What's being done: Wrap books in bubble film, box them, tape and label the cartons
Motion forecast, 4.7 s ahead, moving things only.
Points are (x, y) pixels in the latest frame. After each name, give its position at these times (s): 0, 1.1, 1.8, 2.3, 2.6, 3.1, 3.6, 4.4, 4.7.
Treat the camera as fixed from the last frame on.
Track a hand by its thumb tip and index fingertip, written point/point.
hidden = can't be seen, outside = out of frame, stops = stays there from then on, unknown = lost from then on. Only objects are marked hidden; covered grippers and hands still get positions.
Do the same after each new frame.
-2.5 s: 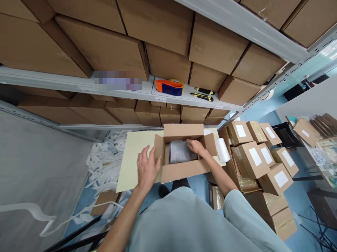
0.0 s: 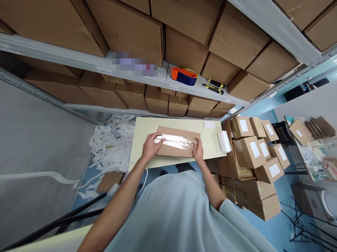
brown cardboard carton: (177, 142) (182, 132) stops
orange and blue tape dispenser: (184, 76) (184, 76) (181, 74) (181, 100) (181, 109) (182, 124) (186, 130) (182, 132) (197, 128)
left hand: (164, 139)/(162, 135) (169, 129)/(166, 128) (178, 85)/(180, 81) (175, 113)/(175, 109) (177, 123)/(177, 120) (172, 109)/(172, 113) (178, 116)/(173, 119) (172, 121)/(171, 128) (144, 125)/(143, 127)
right hand: (195, 142)/(195, 138) (197, 129)/(196, 128) (186, 81)/(185, 74) (179, 107)/(178, 102) (178, 117)/(178, 113) (182, 133)/(185, 130) (188, 138)/(189, 133) (184, 138)/(189, 135) (199, 131)/(202, 130)

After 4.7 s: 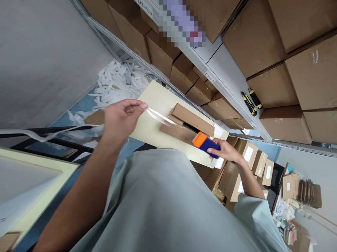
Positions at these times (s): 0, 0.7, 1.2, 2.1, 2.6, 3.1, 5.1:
orange and blue tape dispenser: (206, 145) (202, 132) (201, 133) (205, 136) (228, 151) (215, 144) (231, 75)
left hand: (151, 108)/(150, 108) (149, 106)/(148, 106) (157, 111)/(156, 112) (171, 117)/(171, 115) (171, 117)/(169, 113) (173, 117)/(170, 114) (176, 118)/(169, 121)
right hand: (206, 150)/(210, 148) (202, 136)/(204, 135) (201, 136)/(201, 135) (207, 141)/(208, 141) (227, 154)/(229, 156) (213, 145)/(214, 145) (209, 136)/(208, 132)

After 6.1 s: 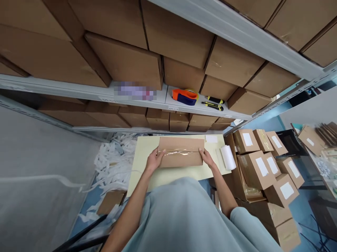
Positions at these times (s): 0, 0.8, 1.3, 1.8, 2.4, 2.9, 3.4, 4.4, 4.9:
brown cardboard carton: (181, 152) (170, 153) (170, 157) stops
orange and blue tape dispenser: (185, 97) (185, 97) (180, 96) (189, 118) (209, 166) (209, 177) (206, 178) (211, 162) (210, 164)
left hand: (165, 150)/(164, 147) (151, 164)/(149, 156) (153, 147)/(150, 135) (184, 173)/(182, 166) (210, 181)/(209, 175) (219, 195)/(213, 183) (210, 188)/(207, 185) (178, 173)/(179, 172) (173, 170)/(165, 172)
right hand: (199, 148)/(197, 147) (185, 169)/(192, 156) (185, 102)/(185, 94) (191, 127)/(189, 119) (212, 176)/(203, 169) (216, 192)/(210, 181) (213, 189)/(211, 180) (211, 168)/(212, 161) (210, 170)/(212, 164)

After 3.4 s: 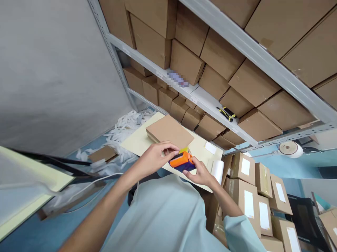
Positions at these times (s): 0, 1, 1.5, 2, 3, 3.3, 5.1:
brown cardboard carton: (169, 134) (169, 134) (169, 134) (172, 131) (177, 136) (179, 137) (173, 141)
orange and blue tape dispenser: (182, 161) (197, 168) (196, 169) (191, 169) (198, 182) (203, 166) hidden
left hand: (179, 151)/(179, 153) (164, 154)/(165, 154) (162, 148)/(156, 146) (175, 146)/(164, 140) (185, 148)/(180, 136) (182, 153)/(182, 140) (180, 158)/(185, 152)
right hand: (181, 171)/(185, 165) (194, 172)/(199, 167) (192, 174)/(197, 170) (188, 176)/(192, 173) (193, 186)/(196, 183) (202, 168)/(204, 166) unknown

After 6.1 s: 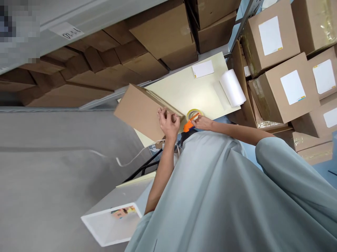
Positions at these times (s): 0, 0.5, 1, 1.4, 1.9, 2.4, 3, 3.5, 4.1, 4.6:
brown cardboard carton: (147, 113) (149, 114) (144, 118) (124, 136) (124, 136) (124, 136) (140, 109) (144, 110) stops
orange and blue tape dispenser: (192, 120) (204, 95) (187, 92) (128, 56) outside outside stops
left hand: (175, 116)/(174, 112) (180, 122)/(180, 119) (180, 120)/(180, 117) (134, 86)/(119, 71) (27, 1)/outside (128, 114)/(122, 103) (164, 118)/(161, 113) (167, 114)/(166, 109) stops
right hand: (196, 124)/(193, 122) (205, 102)/(206, 94) (175, 105)/(175, 100) (120, 61)/(131, 58) outside outside (184, 116)/(185, 113) (177, 113)/(178, 112) (175, 107)/(174, 106) (175, 103)/(179, 105)

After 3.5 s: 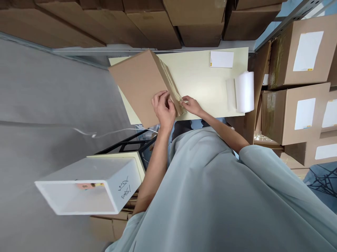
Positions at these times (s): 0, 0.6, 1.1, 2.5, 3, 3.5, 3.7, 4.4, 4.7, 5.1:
brown cardboard carton: (145, 87) (145, 89) (142, 89) (141, 90) (138, 95) (137, 96) (121, 91) (144, 94) (143, 80) (152, 80)
left hand: (170, 99)/(170, 92) (169, 99)/(171, 93) (170, 99)/(171, 93) (170, 100)/(172, 92) (170, 98)/(173, 91) (143, 51)/(144, 53) (100, 42)/(113, 53) (137, 85)/(131, 86) (137, 86)/(128, 79) (150, 104)/(141, 101)
right hand: (179, 101)/(180, 99) (179, 94)/(178, 92) (181, 89)/(185, 93) unknown

